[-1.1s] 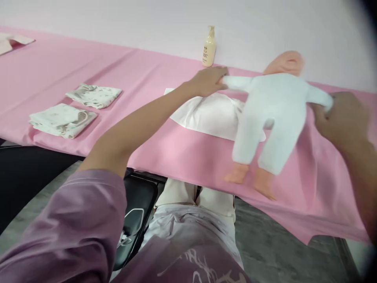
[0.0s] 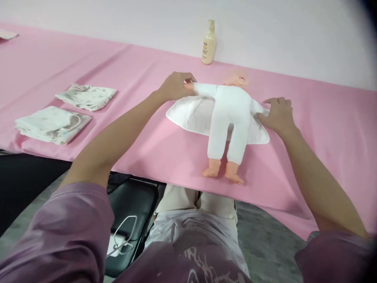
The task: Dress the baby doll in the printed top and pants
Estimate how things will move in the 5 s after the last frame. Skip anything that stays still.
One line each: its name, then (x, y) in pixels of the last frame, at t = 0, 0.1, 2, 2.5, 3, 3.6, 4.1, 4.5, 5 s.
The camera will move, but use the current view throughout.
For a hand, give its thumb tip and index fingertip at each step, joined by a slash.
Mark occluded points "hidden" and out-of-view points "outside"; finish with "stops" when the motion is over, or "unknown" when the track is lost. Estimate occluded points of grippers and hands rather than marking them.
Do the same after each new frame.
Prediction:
baby doll with white body: (232, 112) (232, 110) (234, 114) (237, 108) (233, 107) (219, 105) (220, 105) (216, 104) (216, 105)
white printed baby top: (199, 115) (199, 115) (202, 115) (204, 117) (200, 116) (242, 129) stops
left hand: (196, 95)/(197, 86) (196, 92)/(197, 84) (196, 91)/(196, 91) (204, 90)/(203, 88) (207, 86)/(204, 87) (204, 87)/(207, 82) (206, 83)/(201, 83) (203, 82)/(200, 87) (196, 87)/(197, 86)
right hand: (258, 111)/(263, 103) (255, 93)/(254, 79) (202, 94)/(204, 90) (254, 113)/(251, 98) (247, 103)/(247, 93) (236, 103)/(234, 89) (232, 109)/(237, 98) (228, 108)/(233, 100) (231, 111)/(239, 98)

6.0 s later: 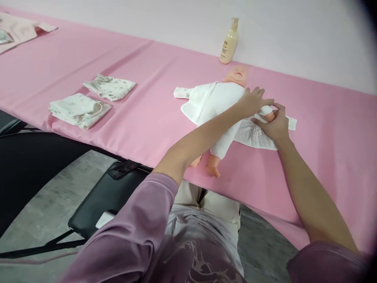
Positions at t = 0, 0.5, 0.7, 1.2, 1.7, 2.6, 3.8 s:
white printed baby top: (252, 132) (251, 133) (251, 133) (252, 131) (256, 129) (253, 130) (252, 120)
left hand: (256, 107)/(268, 102) (260, 108)/(275, 93) (262, 109)/(273, 99) (263, 108)/(271, 96) (253, 109)/(263, 102) (267, 100)/(269, 92) (250, 92)/(253, 94)
right hand: (252, 122)/(272, 105) (254, 121)/(274, 103) (256, 119)/(261, 116) (265, 111)/(265, 116) (269, 115)/(270, 109) (259, 108)/(261, 104) (250, 116)/(260, 119)

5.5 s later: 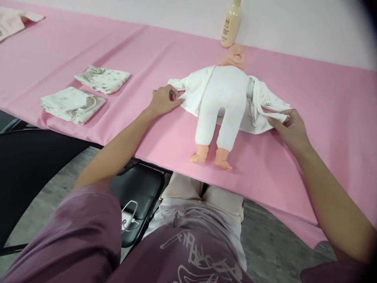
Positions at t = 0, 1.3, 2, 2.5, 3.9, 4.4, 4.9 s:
white printed baby top: (253, 106) (250, 100) (235, 100) (238, 94) (222, 93) (199, 89) (202, 89)
left hand: (188, 100)/(177, 98) (234, 71)/(230, 92) (236, 89)/(227, 88) (228, 87)/(225, 84) (207, 106)/(198, 102) (187, 98)/(175, 101) (189, 97)/(183, 95)
right hand: (264, 122)/(280, 117) (237, 81)/(246, 69) (253, 89)/(249, 72) (256, 67)/(250, 63) (221, 83)/(229, 67) (203, 94)/(210, 72) (208, 93)/(213, 75)

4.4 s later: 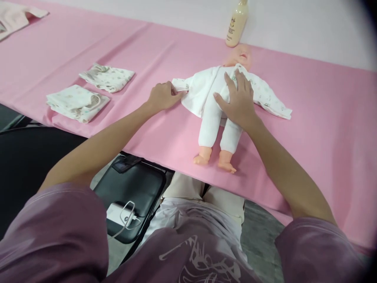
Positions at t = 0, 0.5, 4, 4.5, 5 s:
white printed baby top: (203, 90) (206, 89) (260, 103) (257, 106) (259, 107)
left hand: (191, 98)/(179, 101) (193, 97)/(187, 95) (224, 69)/(213, 71) unknown
right hand: (208, 95)/(215, 72) (212, 94)/(218, 75) (299, 119)/(298, 119) (274, 111)/(274, 108) (283, 110)/(279, 101)

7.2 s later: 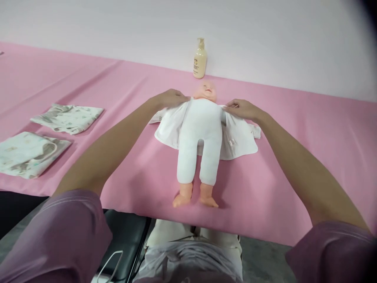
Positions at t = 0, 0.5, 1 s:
right hand: (222, 110)/(226, 108) (220, 105)/(223, 109) (231, 107)/(238, 111)

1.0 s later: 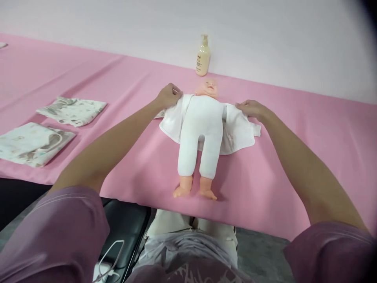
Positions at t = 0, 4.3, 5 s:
white printed baby top: (234, 130) (240, 155) (240, 155)
white printed baby pants: (73, 111) (222, 115) (205, 164)
left hand: (185, 94)/(181, 92) (208, 72)/(206, 68) (190, 180)/(184, 164)
right hand: (232, 105)/(239, 109) (308, 128)/(289, 115) (224, 186)/(220, 172)

